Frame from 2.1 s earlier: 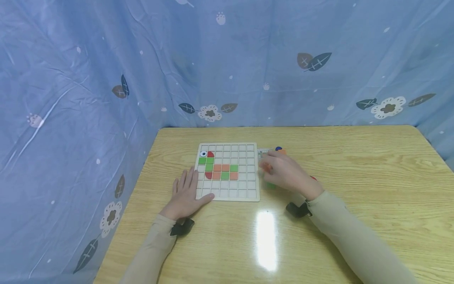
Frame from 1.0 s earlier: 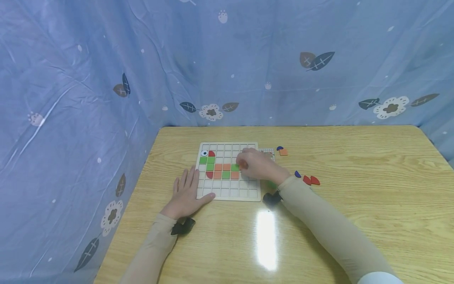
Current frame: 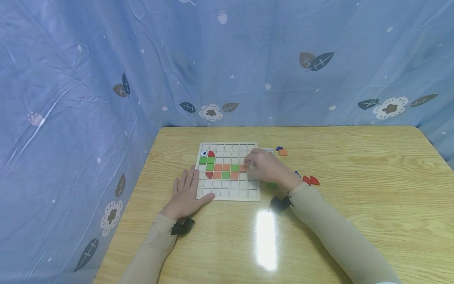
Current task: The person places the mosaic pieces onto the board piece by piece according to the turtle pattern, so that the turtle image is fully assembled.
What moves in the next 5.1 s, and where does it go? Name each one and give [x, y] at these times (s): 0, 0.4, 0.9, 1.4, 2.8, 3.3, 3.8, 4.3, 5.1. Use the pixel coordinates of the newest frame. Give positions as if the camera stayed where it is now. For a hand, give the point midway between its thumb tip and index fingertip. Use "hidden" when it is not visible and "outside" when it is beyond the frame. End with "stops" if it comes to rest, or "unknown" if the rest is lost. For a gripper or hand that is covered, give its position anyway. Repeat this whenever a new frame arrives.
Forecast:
green square tile: [273, 184] [273, 184] [273, 184] [273, 184] [271, 187] [269, 184] [251, 179] [242, 178] [243, 176]
right hand: [247, 168] [257, 169] [266, 172] [271, 184] [271, 192] [266, 189] [250, 181] [241, 180] [241, 180]

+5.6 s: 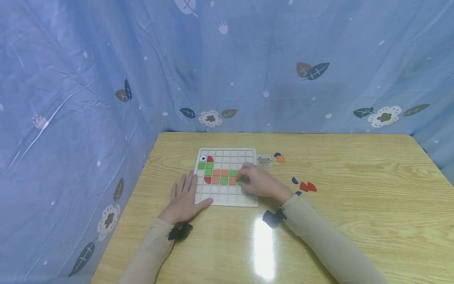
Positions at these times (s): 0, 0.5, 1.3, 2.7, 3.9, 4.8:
green square tile: hidden hidden [265, 180] [263, 180] [256, 175] [229, 164]
right hand: [241, 185] [241, 184] [261, 165] [264, 184] [254, 179] [226, 166]

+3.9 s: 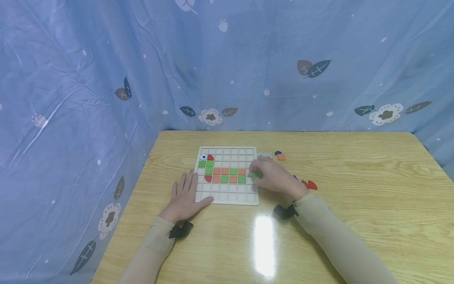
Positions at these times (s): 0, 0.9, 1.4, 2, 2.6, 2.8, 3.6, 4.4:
green square tile: [256, 174] [229, 162] [225, 163] stops
right hand: [255, 178] [226, 165] [223, 166] [226, 168] [240, 164] [245, 163] [277, 154] [282, 162]

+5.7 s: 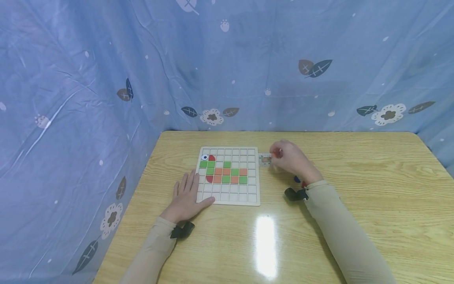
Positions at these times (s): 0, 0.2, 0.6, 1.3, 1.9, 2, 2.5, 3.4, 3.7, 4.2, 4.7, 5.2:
orange square tile: [277, 152] [275, 152] [261, 156] [237, 159] [234, 161] stops
right hand: [275, 158] [272, 156] [259, 159] [234, 164] [232, 166] [233, 166] [237, 167] [240, 171] [240, 172] [244, 169] [265, 171] [286, 174]

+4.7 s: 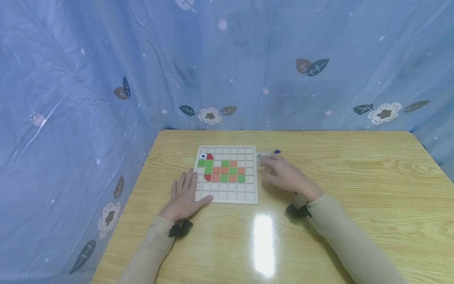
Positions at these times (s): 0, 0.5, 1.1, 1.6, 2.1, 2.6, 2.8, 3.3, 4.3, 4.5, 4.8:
red quarter-circle tile: hidden hidden [311, 182] [312, 183] [312, 181] [311, 182] [310, 182] [298, 176] [237, 164] [228, 164] [219, 162]
right hand: [263, 170] [283, 172] [304, 180] [308, 185] [310, 185] [310, 186] [309, 186] [298, 181] [235, 169] [225, 167] [217, 166]

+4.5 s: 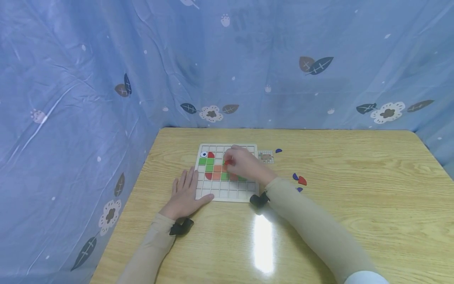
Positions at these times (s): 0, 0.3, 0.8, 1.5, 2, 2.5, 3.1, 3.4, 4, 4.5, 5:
red quarter-circle tile: [229, 163] [220, 160] stops
right hand: [226, 166] [218, 164] [216, 165] [219, 168] [231, 177] [247, 181] [275, 181] [292, 178] [302, 182] stops

